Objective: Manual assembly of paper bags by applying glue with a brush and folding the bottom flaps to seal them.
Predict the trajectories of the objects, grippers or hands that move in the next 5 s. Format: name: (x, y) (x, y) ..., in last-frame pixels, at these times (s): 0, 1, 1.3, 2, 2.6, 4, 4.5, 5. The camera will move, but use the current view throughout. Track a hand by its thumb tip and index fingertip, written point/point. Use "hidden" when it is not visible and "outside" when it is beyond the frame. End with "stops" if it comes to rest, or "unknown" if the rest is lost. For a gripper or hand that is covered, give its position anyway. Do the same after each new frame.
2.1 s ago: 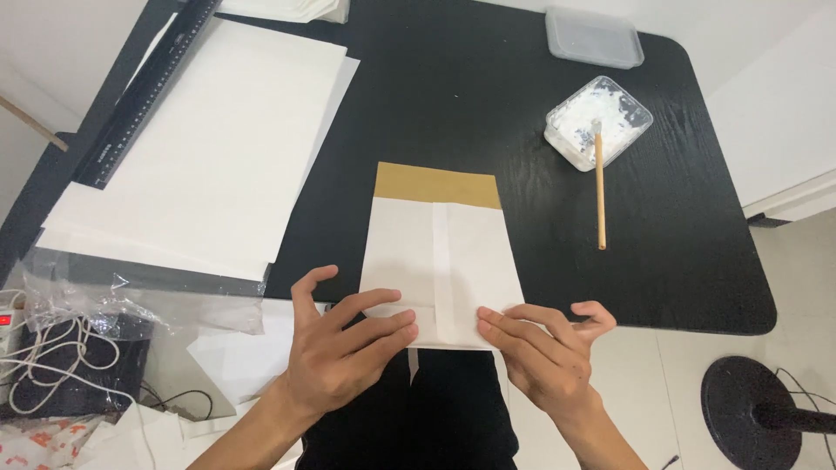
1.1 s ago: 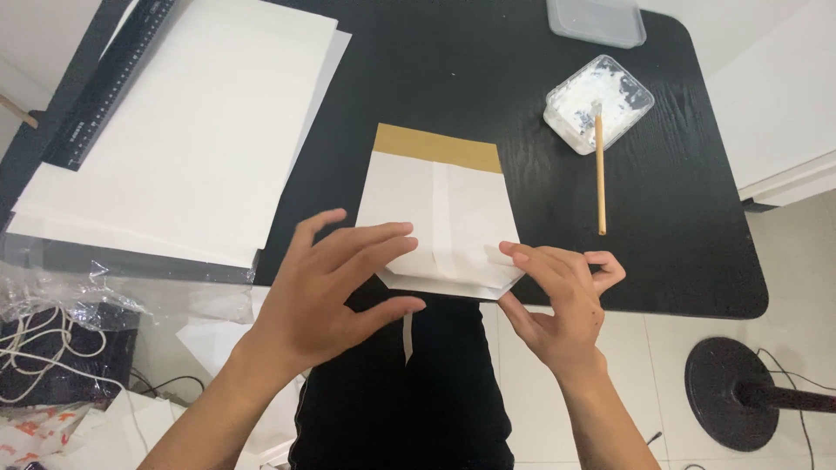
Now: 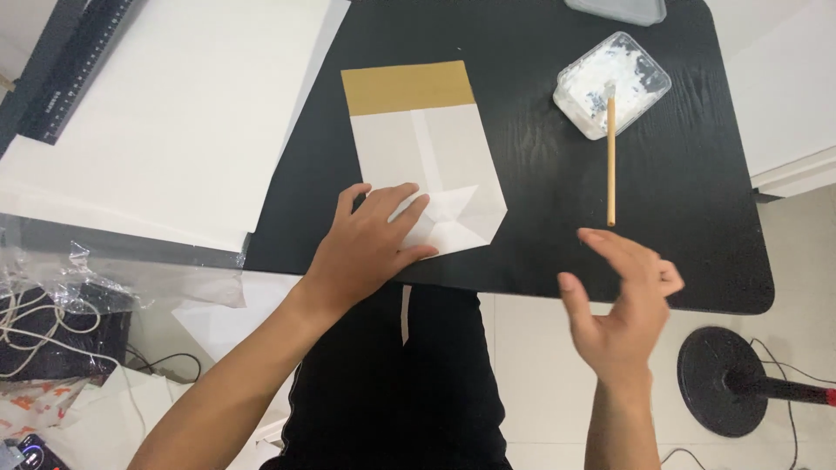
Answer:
white paper bag: (428, 179) (444, 151) (447, 146) (444, 113) (445, 109) (444, 107) (453, 112) (451, 105)
brown cardboard template: (408, 87) (437, 61) (444, 58) (438, 26) stops
wooden glue brush: (611, 155) (772, 57) (757, 68) (648, 86) (604, 110) (615, 118) (662, 84) (692, 105)
left hand: (434, 248)/(426, 200) (447, 231)/(444, 185) (449, 228)/(452, 191) (444, 187)/(450, 168) (450, 183)/(453, 167) (449, 184)/(456, 157) (454, 154)/(454, 112) (457, 145)/(461, 126)
right hand: (560, 267)/(588, 236) (748, 48)/(720, 53) (781, 48)/(730, 63) (671, 71)/(643, 83) (597, 99)/(590, 113) (596, 114)/(594, 124) (692, 77)/(682, 75) (683, 93)/(670, 73)

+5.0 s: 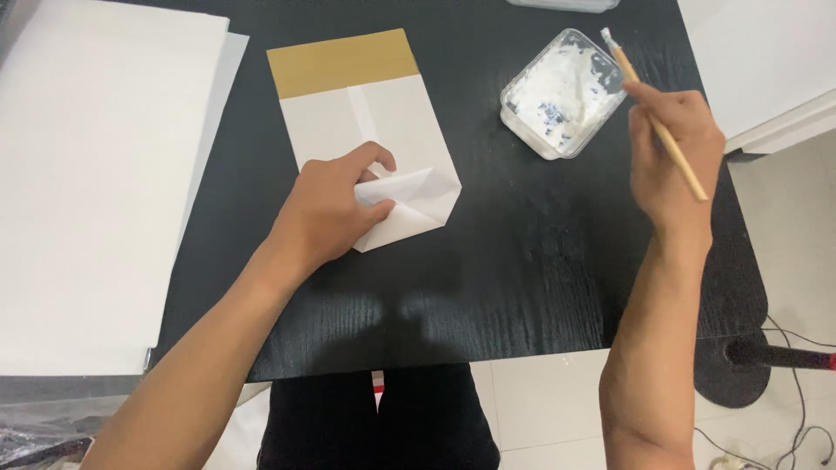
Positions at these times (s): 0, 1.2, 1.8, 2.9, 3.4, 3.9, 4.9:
white paper bag: (374, 154) (369, 182) (371, 331) (382, 385) (380, 463) outside (502, 373)
brown cardboard template: (342, 63) (352, 81) (384, 191) (397, 244) (372, 324) outside (139, 372)
wooden glue brush: (656, 119) (562, 159) stops
left hand: (387, 200)/(391, 175) (372, 231)/(389, 214) (349, 436)/(379, 402) (331, 438)/(342, 415) outside/(269, 405) outside outside
right hand: (643, 107)/(626, 84) (625, 159)/(621, 112) (452, 434)/(404, 393) (416, 447)/(398, 452) unknown

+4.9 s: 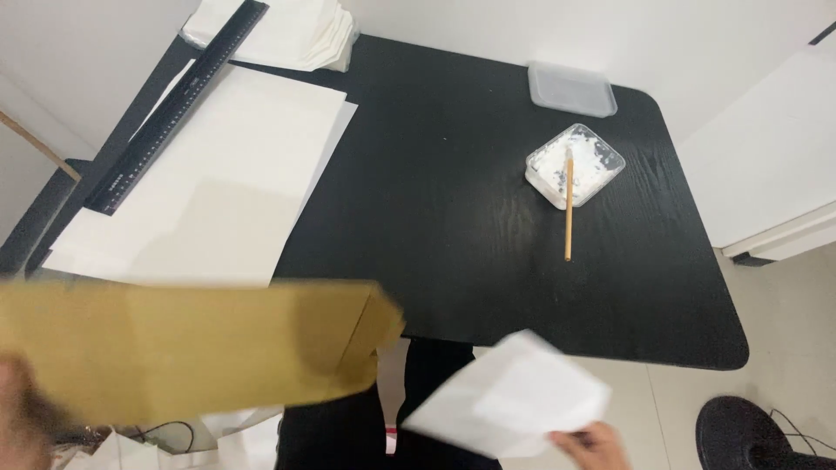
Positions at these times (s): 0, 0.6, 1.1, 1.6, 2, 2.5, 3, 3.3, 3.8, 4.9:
white paper bag: (509, 398) (599, 218) (332, 19) (251, 24) (248, 26) (256, 30) (261, 33) stops
brown cardboard template: (196, 346) (405, 209) stops
black ruler: (178, 107) (178, 107) (152, 90) (113, 63) (127, 66) (133, 62) (142, 64) (145, 65) (155, 69) (172, 93)
left hand: (34, 355)/(75, 346) (306, 169)/(307, 157) (176, 101)/(157, 66) (139, 79)/(130, 59) (162, 81)/(153, 62) (172, 90)/(169, 71) (185, 103)/(184, 86) (191, 106)/(190, 90) (194, 107)/(198, 96) (192, 148)/(197, 137)
right hand: (551, 436)/(554, 430) (642, 290)/(652, 276) (404, 15)/outside (306, 4)/outside (293, 19)/(301, 3) (299, 43)/(310, 25) (273, 64)/(317, 35) (275, 69)/(313, 46) (269, 112)/(255, 84) (302, 228)/(302, 223)

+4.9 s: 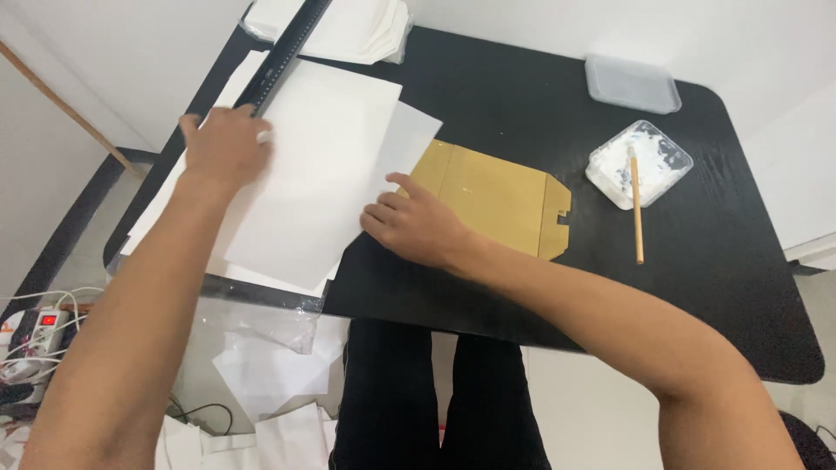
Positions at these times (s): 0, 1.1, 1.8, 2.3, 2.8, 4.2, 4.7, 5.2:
brown cardboard template: (490, 200) (502, 217) (539, 290) (524, 336) (610, 217) (506, 173) (497, 187) (490, 200)
white paper sheet: (392, 170) (415, 207) (444, 205) (447, 192) (490, 235) (504, 225) (505, 209) (505, 209)
clear plastic glue tub: (639, 164) (668, 165) stops
left hand: (260, 144)/(264, 133) (419, 217)/(416, 207) (436, 217)/(453, 210) (445, 206)/(462, 204) (475, 252)/(489, 259) (455, 172)/(465, 158) (474, 181)/(460, 196) (461, 178)/(461, 161)
right hand: (372, 227)/(371, 222) (546, 159)/(583, 134) (577, 344)/(581, 278) (619, 399)/(590, 357) (680, 356)/(678, 331) (547, 196)/(545, 185) (549, 195)/(557, 160) (551, 191)/(549, 171)

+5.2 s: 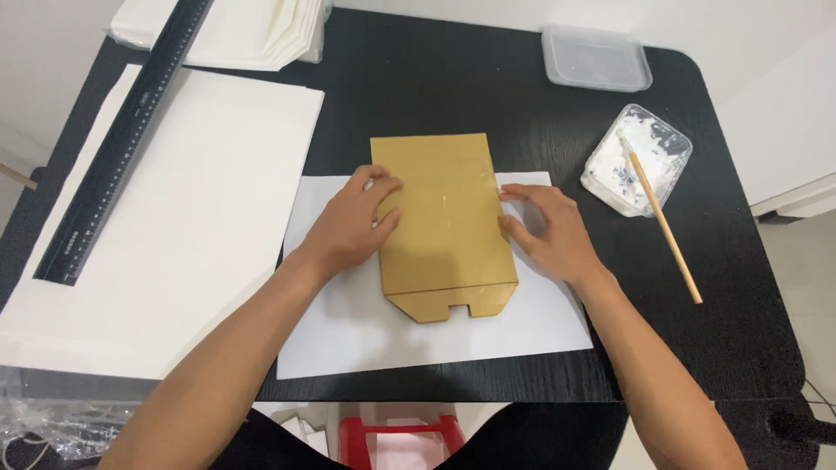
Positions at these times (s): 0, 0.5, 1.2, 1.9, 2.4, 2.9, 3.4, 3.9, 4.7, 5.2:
brown cardboard template: (441, 222) (449, 220) (457, 223) (452, 216) (451, 215) (450, 212) (451, 213) stops
left hand: (400, 212)/(400, 186) (383, 212)/(378, 196) (390, 220)/(385, 204) (388, 216)/(381, 200) (389, 212)/(383, 201) (389, 211)/(383, 201) (389, 211)/(383, 201) (387, 219)/(383, 206) (388, 221)/(385, 202) (387, 226)/(387, 204)
right hand: (504, 217)/(502, 191) (515, 217)/(512, 199) (522, 239)/(522, 223) (524, 242)/(519, 215) (522, 244)/(514, 218) (520, 237)/(514, 218) (522, 221)/(513, 214) (526, 224)/(515, 221) (527, 222)/(517, 215) (530, 224)/(520, 216)

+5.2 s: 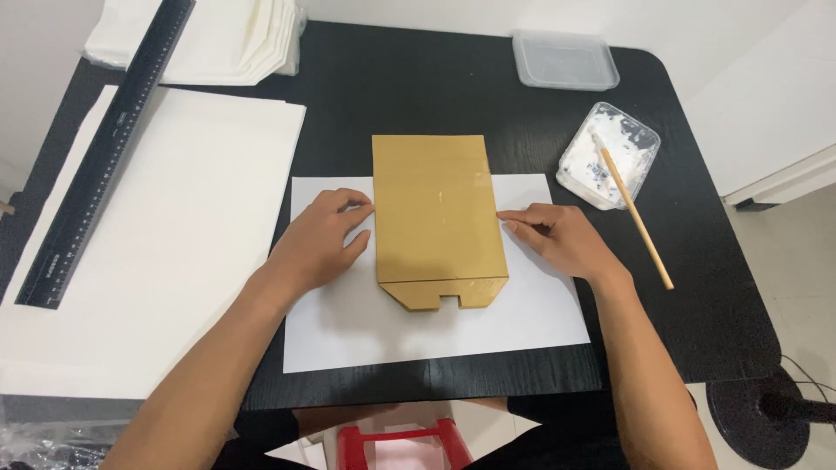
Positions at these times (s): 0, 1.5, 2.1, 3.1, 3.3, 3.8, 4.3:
left hand: (369, 231)/(369, 210) (366, 227)/(357, 196) (344, 215)/(325, 178) (319, 220)/(315, 187) (325, 225)/(316, 189) (321, 227)/(308, 205) (320, 228)/(316, 199)
right hand: (509, 222)/(499, 214) (509, 227)/(506, 206) (509, 235)/(508, 209) (507, 237)/(506, 208) (501, 235)/(502, 211) (497, 239)/(500, 210) (496, 242)/(503, 212)

